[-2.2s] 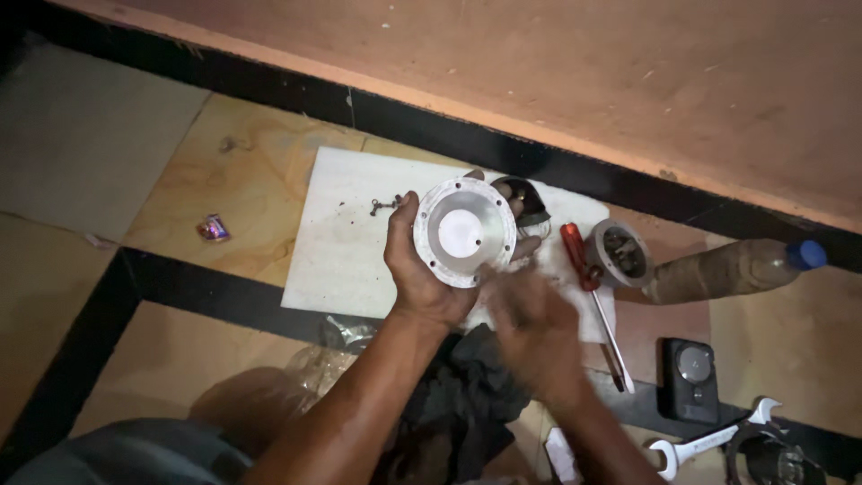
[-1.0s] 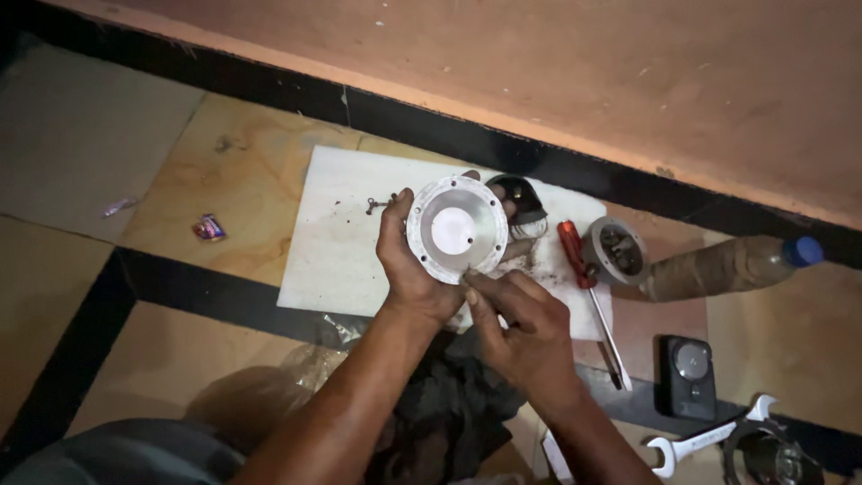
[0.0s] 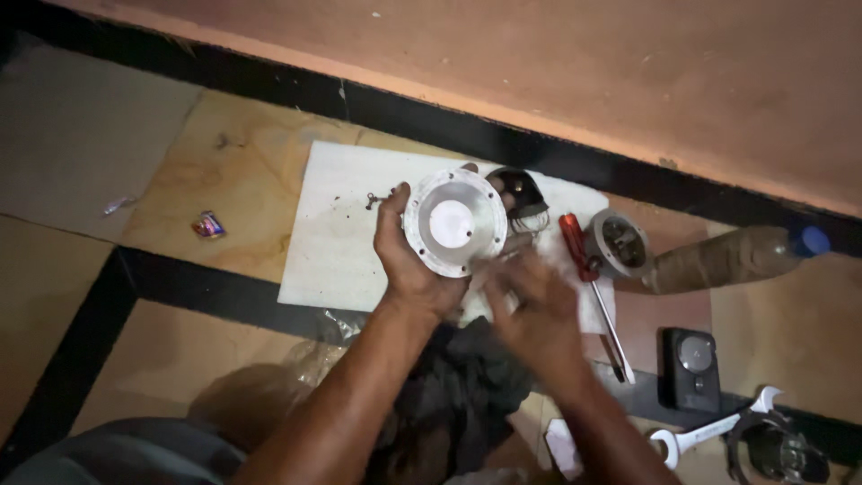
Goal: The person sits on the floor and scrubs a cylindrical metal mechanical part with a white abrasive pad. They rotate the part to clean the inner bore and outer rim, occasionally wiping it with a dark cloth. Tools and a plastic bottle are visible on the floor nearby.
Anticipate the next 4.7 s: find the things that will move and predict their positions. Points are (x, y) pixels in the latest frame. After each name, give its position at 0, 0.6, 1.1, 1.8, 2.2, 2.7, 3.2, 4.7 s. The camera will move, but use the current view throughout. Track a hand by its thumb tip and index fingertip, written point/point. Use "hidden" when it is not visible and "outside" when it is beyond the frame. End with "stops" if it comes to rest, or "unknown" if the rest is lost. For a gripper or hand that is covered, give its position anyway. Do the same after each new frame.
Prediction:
round flanged metal part: (454, 222) (441, 202) (504, 256) (457, 284) (462, 278) (470, 279) (465, 280) (496, 291)
small abrasive pad: (482, 271) (533, 274) (531, 276) (528, 278) (539, 257) (523, 266) hidden hidden
dark cloth: (461, 388) (461, 388) (480, 370) (484, 378) stops
left hand: (401, 190)/(471, 170) (377, 163)/(454, 143) (509, 257)/(531, 228) (445, 247)/(438, 256) (444, 241)/(455, 252) (492, 317)/(462, 246) (479, 319)/(468, 249) (475, 239)/(512, 246)
right hand: (484, 277)/(478, 263) (520, 289)/(524, 261) (509, 280)/(517, 247) (530, 288)/(537, 261) (538, 274)/(550, 260) (516, 274)/(522, 268) (489, 272)/(496, 271) (522, 250)/(519, 238)

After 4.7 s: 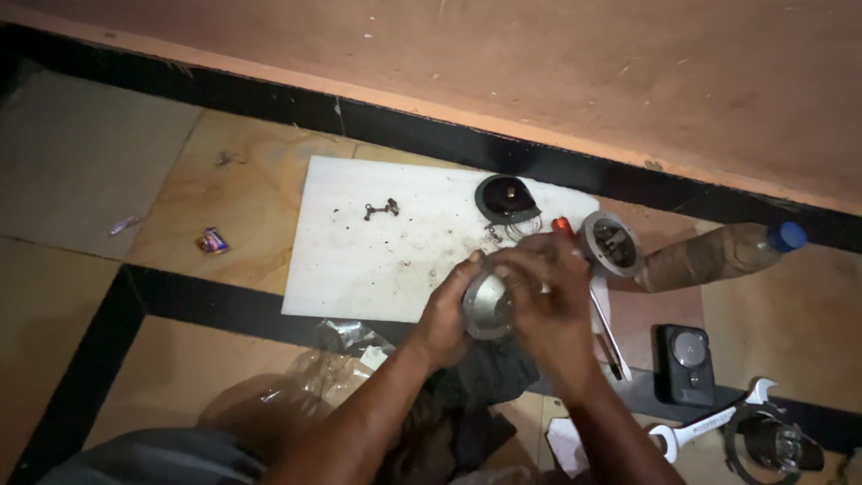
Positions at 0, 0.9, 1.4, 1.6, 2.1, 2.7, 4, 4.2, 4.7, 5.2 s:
round flanged metal part: (490, 302) (482, 285) (486, 300) (487, 292) (485, 296) (478, 299) (488, 272) (484, 269) (484, 269) (493, 271)
small abrasive pad: hidden (520, 256) (481, 259) hidden hidden hidden (499, 259) (472, 286) (496, 264) (520, 242)
left hand: (468, 253)/(504, 259) (443, 254)/(492, 253) (459, 257)/(493, 257) (456, 257)/(494, 262) (463, 258)/(497, 267) (457, 255)/(492, 261) (494, 304)/(504, 248) (499, 287)/(505, 235) (500, 283)/(500, 239) (500, 310)/(508, 243)
right hand: (510, 263)/(507, 252) (517, 258)/(512, 248) (501, 261)/(499, 252) (503, 259)/(498, 250) (496, 265)/(490, 256) (494, 275)/(484, 258) (503, 264)/(498, 261) (497, 277)/(496, 265) (501, 267)/(493, 257) (512, 261)/(507, 250)

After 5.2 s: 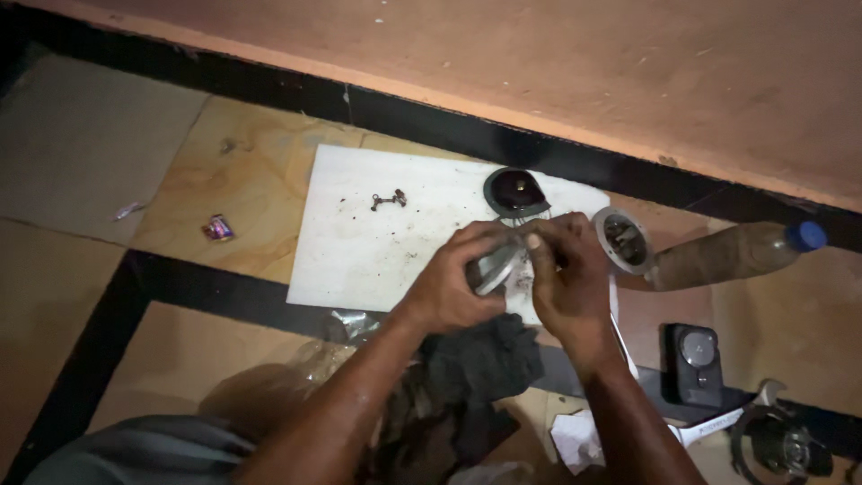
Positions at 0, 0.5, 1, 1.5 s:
round flanged metal part: (494, 264) (487, 268) (487, 279) (485, 301)
left hand: (501, 303)/(510, 236) (499, 307)/(501, 220) (450, 233)/(509, 248) (475, 246)/(518, 270)

